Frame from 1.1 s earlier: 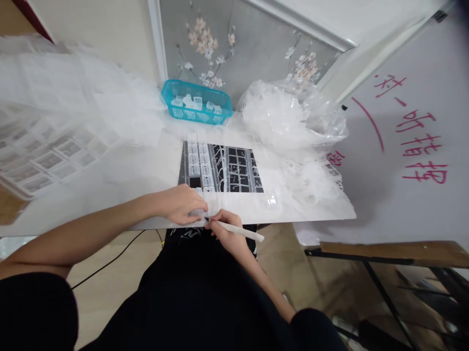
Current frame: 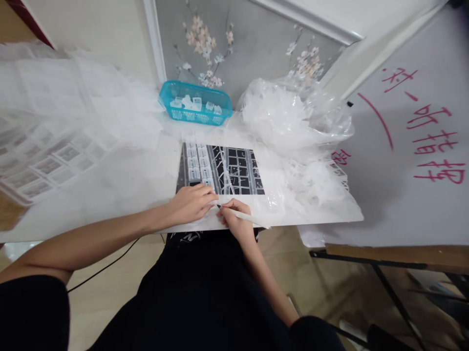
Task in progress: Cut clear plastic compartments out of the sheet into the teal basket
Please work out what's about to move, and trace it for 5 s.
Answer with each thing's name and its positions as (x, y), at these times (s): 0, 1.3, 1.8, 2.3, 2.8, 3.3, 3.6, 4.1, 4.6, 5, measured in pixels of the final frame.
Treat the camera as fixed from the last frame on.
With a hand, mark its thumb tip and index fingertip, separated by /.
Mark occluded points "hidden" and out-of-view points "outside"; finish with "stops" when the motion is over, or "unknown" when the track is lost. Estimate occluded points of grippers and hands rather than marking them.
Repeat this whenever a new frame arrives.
white craft knife: (240, 214) (275, 140) (252, 151) (247, 148) (259, 137) (262, 183) (239, 205) (236, 203) (235, 203) (234, 206)
clear plastic compartment sheet: (199, 180) (214, 174) (214, 174) (214, 174) (214, 174) (214, 174) (214, 174) (201, 178) stops
clear plastic compartments: hidden (234, 97) (223, 101) (219, 100) (226, 93) (176, 83) hidden hidden hidden hidden
left hand: (212, 204)/(217, 201) (229, 71)/(235, 80) (210, 67)/(227, 83) (202, 66)/(221, 80) (223, 77)/(222, 74) (183, 70)/(178, 78) (212, 173)/(217, 167) (213, 193)/(220, 190) (214, 194)/(220, 193) (175, 136)/(175, 138)
right hand: (223, 209)/(223, 212) (248, 105)/(243, 98) (224, 112)/(222, 106) (219, 113)/(218, 103) (242, 102)/(241, 87) (245, 159)/(236, 163) (224, 196)/(225, 199) (221, 198)/(223, 201) stops

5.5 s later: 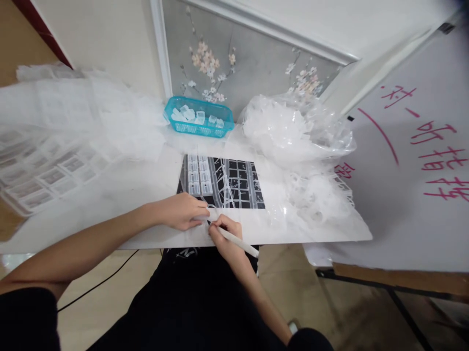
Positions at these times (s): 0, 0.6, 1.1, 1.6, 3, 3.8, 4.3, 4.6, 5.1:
white craft knife: (234, 240) (232, 238) (230, 231) (242, 188) (288, 125) (273, 129) (265, 132) (259, 135) (256, 138)
clear plastic compartment sheet: (199, 188) (199, 187) (200, 186) (201, 190) (207, 176) stops
clear plastic compartments: (201, 216) (202, 215) (160, 149) hidden (249, 86) (228, 109) (236, 109) (238, 113) (240, 113)
left hand: (201, 222)/(207, 219) (203, 220)/(204, 219) (164, 143)/(167, 145) (204, 186)/(211, 186) (247, 70)/(245, 82) (231, 90)/(234, 91) (237, 94)/(238, 94) (239, 97)/(240, 95) (241, 96)/(241, 90)
right hand: (212, 225)/(217, 233) (212, 225)/(217, 232) (212, 223)/(215, 228) (220, 192)/(225, 192) (266, 115)/(264, 89) (258, 112)/(255, 108) (251, 113)/(246, 108) (244, 117)/(241, 112) (237, 122)/(239, 115)

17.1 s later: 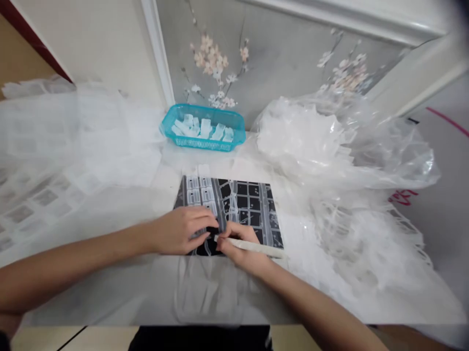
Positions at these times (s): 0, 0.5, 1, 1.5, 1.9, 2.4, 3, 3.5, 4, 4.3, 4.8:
white craft knife: (249, 246) (244, 248) (242, 247) (253, 232) (253, 227) (252, 227) (250, 227) (250, 229) (241, 223) stops
clear plastic compartments: hidden hidden hidden (178, 191) hidden hidden hidden (177, 177) (179, 203) (172, 197) (157, 183)
left hand: (209, 233)/(220, 230) (201, 235)/(209, 230) (197, 239)/(208, 239) (182, 177)/(184, 179) (215, 211)/(220, 209) (212, 217)/(216, 213) (214, 217)/(214, 216) (185, 156)/(185, 161) (195, 206)/(184, 209) (198, 223)/(202, 218) (197, 220)/(202, 213)
right hand: (219, 239)/(224, 245) (213, 245)/(216, 251) (213, 243)/(219, 248) (226, 226)/(229, 231) (227, 223)/(229, 228) (226, 221)/(228, 227) (225, 221)/(228, 226) (225, 220)/(229, 225) (213, 223)/(217, 226) stops

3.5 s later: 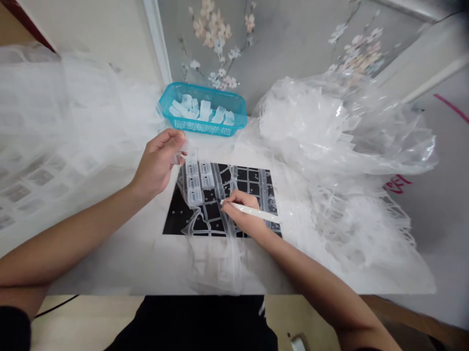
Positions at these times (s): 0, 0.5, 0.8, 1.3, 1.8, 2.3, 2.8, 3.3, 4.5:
white craft knife: (251, 211) (242, 205) (241, 205) (239, 205) (237, 203) (370, 176) (309, 163) (323, 162) (327, 165)
clear plastic compartments: (178, 156) (180, 184) (172, 177) (158, 163) (139, 145) (245, 106) (242, 119) (258, 112) (171, 73)
left hand: (186, 134)/(186, 140) (196, 188)/(186, 190) (199, 204)/(203, 199) (198, 202)/(203, 196) (148, 124)/(144, 137) (247, 63)/(257, 81) (243, 90)/(254, 116) (244, 133)/(263, 115) (200, 67)/(201, 70)
right hand: (226, 202)/(229, 207) (214, 204)/(218, 208) (212, 205)/(216, 209) (212, 205)/(215, 209) (211, 206)/(216, 210) (274, 118)/(296, 64) (262, 138)/(259, 118) (270, 128)/(266, 128) (276, 127)/(269, 130)

